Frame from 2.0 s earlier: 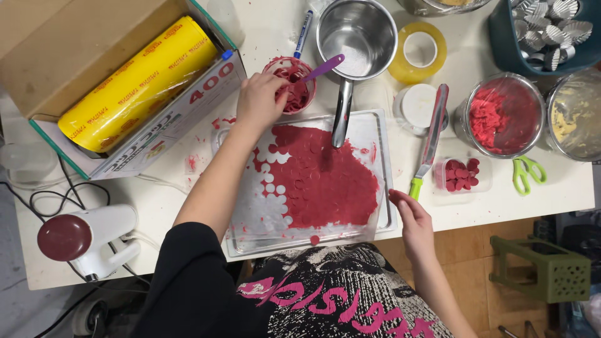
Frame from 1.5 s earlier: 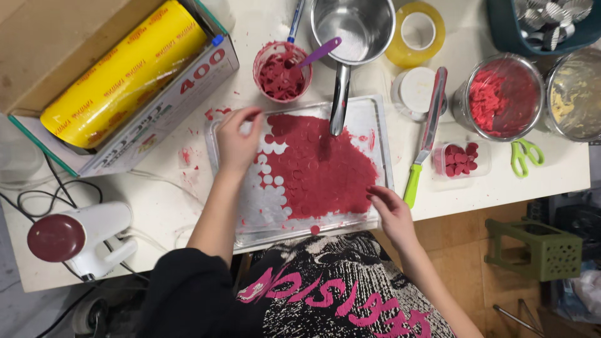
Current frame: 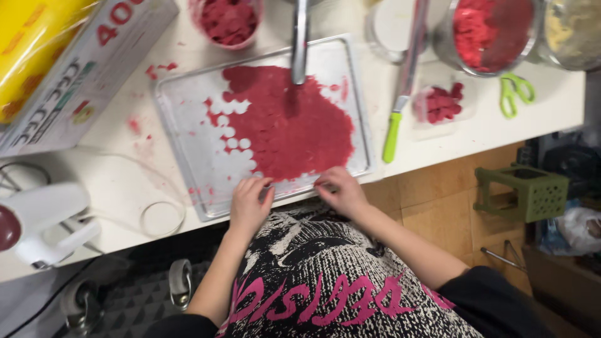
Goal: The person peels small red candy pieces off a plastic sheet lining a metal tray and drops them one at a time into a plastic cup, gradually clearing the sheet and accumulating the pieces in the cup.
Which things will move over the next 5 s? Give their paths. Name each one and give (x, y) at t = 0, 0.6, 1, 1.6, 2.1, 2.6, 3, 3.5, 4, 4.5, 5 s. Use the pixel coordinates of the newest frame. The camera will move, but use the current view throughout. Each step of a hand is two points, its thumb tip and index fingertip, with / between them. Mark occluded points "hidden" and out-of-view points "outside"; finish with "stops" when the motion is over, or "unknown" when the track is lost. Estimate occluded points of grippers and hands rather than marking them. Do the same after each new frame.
small red candy disc: (324, 185) (448, 95) hidden hidden hidden hidden hidden hidden hidden hidden hidden
small red candy disc: hidden hidden hidden hidden (310, 150) (426, 121) hidden hidden hidden hidden hidden
small red candy disc: hidden hidden hidden (277, 170) (271, 158) (403, 113) (415, 100) hidden hidden hidden hidden
left hand: (272, 189)/(270, 180) (277, 177)/(269, 166) (278, 168)/(266, 153) (280, 173)/(275, 169) (274, 162)/(271, 158) (404, 119)/(404, 111) (413, 103)/(412, 97) (272, 155)/(266, 152) (273, 171)/(262, 154) (270, 168)/(265, 161) (261, 155)/(258, 149)
right hand: (319, 189)/(319, 185) (444, 96)/(450, 94) (345, 138)/(342, 135) (284, 147)/(282, 133) (308, 154)/(310, 149) (427, 124)/(429, 125) (445, 126)/(445, 122) (384, 137)/(380, 132) (290, 162)/(287, 151) (282, 162)/(273, 149) (278, 164)/(275, 151)

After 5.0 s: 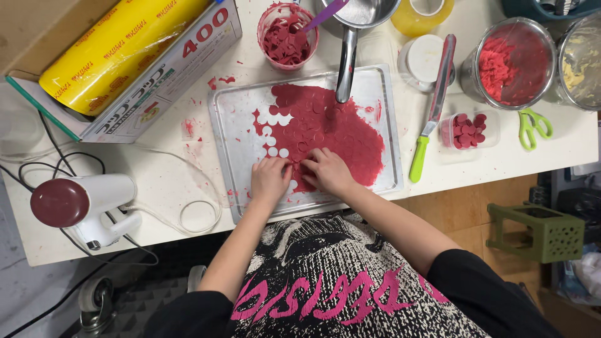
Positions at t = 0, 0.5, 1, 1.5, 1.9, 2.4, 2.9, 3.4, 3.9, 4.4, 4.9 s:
small red candy disc: hidden hidden hidden hidden (313, 111) (382, 149) (427, 167) (454, 135) hidden hidden hidden
red candy scrap: hidden hidden hidden hidden hidden (369, 147) (397, 158) (382, 148) (296, 94) (274, 36) hidden
left hand: (291, 169)/(288, 163) (296, 171)/(295, 153) (296, 163)/(296, 154) (289, 139)/(293, 139) (310, 107)/(310, 101) (372, 153)/(373, 144) (397, 163)/(398, 156) (384, 154)/(381, 148) (301, 99)/(298, 93) (272, 45)/(275, 39) (232, 127)/(224, 114)
right hand: (306, 178)/(304, 166) (305, 179)/(305, 164) (311, 178)/(313, 171) (348, 178)/(348, 172) (380, 169)/(379, 164) (392, 157)/(390, 151) (438, 165)/(438, 162) (454, 136)/(455, 131) (460, 141)/(459, 139) (406, 160)/(407, 157) (355, 168)/(355, 161)

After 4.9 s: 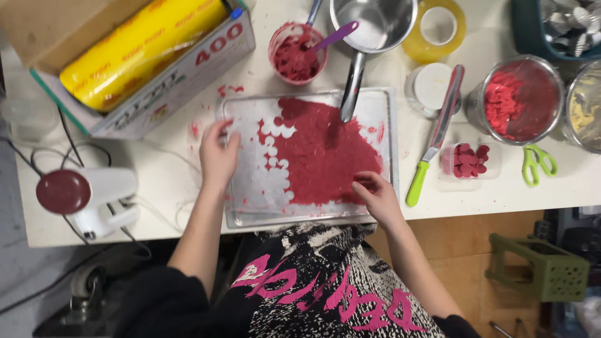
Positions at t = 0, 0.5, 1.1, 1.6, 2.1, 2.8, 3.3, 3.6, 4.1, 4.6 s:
left hand: (237, 134)/(231, 120) (268, 192)/(260, 177) (267, 194)/(263, 182) (307, 167)/(306, 149) (303, 173)/(305, 159) (302, 174)/(304, 162) (303, 172)/(305, 155) (303, 172)/(305, 159) (302, 169)/(304, 158) (302, 153)/(302, 148)
right hand: (354, 185)/(355, 178) (310, 168)/(319, 146) (314, 164)/(315, 155) (318, 170)/(322, 156) (326, 174)/(326, 169) (339, 164)/(335, 162) (314, 162)/(316, 147) (315, 165)/(321, 157) (326, 169)/(331, 170) (340, 175)/(338, 172)

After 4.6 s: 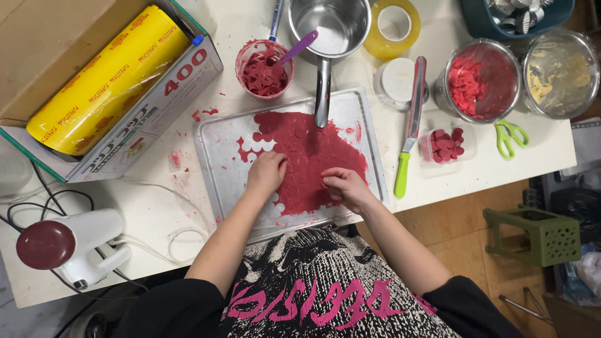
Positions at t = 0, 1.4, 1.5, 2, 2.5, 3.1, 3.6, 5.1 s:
red candy scrap: (326, 177) (270, 53) (273, 47) hidden hidden hidden hidden hidden
small red candy disc: (285, 161) (262, 182) (264, 181) (271, 177) (332, 181) (353, 182) (402, 183) hidden
left hand: (287, 164)/(285, 159) (259, 185)/(259, 183) (262, 186)/(263, 185) (270, 180)/(270, 177) (331, 181)/(331, 179) (352, 185)/(352, 182) (399, 186)/(398, 183) (258, 197)/(252, 184)
right hand: (326, 179)/(324, 176) (272, 60)/(276, 61) (275, 47)/(275, 54) (310, 39)/(296, 39) (372, 173)/(360, 174) (384, 159)/(388, 152) (411, 183)/(403, 181) (295, 177)/(292, 160)

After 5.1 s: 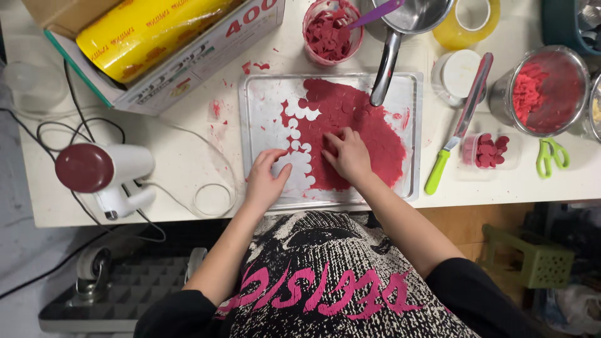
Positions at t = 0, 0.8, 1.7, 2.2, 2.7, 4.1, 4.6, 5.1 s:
small red candy disc: hidden hidden (322, 153) (346, 175) (339, 179) (427, 186) (475, 156) hidden
red candy scrap: hidden hidden hidden hidden hidden (411, 177) (378, 161) (313, 36)
left hand: (289, 166)/(285, 152) (285, 159)/(283, 147) (320, 160)/(321, 150) (341, 170)/(343, 172) (329, 171)/(332, 171) (411, 178)/(410, 175) (374, 160)/(372, 155) (309, 40)/(307, 29)
right hand: (325, 153)/(327, 136) (328, 154)/(333, 139) (353, 150)/(348, 152) (352, 176)/(349, 175) (351, 179)/(350, 178) (447, 189)/(440, 186) (479, 157)/(477, 151) (457, 178)/(458, 171)

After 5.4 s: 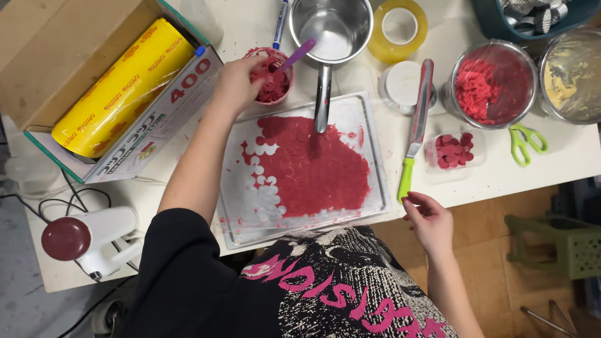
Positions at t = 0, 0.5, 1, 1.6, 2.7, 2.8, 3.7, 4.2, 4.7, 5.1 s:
left hand: (261, 80)/(264, 57) (234, 191)/(206, 178) (233, 195)/(224, 189) (204, 166)/(190, 165) (238, 156)/(244, 163) (243, 158)/(249, 165) (246, 159)/(251, 164) (247, 159)/(253, 168) (239, 157)/(247, 162) (235, 160)/(243, 165)
right hand: (406, 203)/(408, 194) (360, 198)/(360, 188) (334, 185)/(332, 179) (284, 187)/(283, 180) (280, 179)/(280, 169) (278, 179)/(280, 169) (286, 170)/(275, 171) (276, 184)/(278, 177) (273, 173)/(270, 175) (277, 175)/(274, 178)

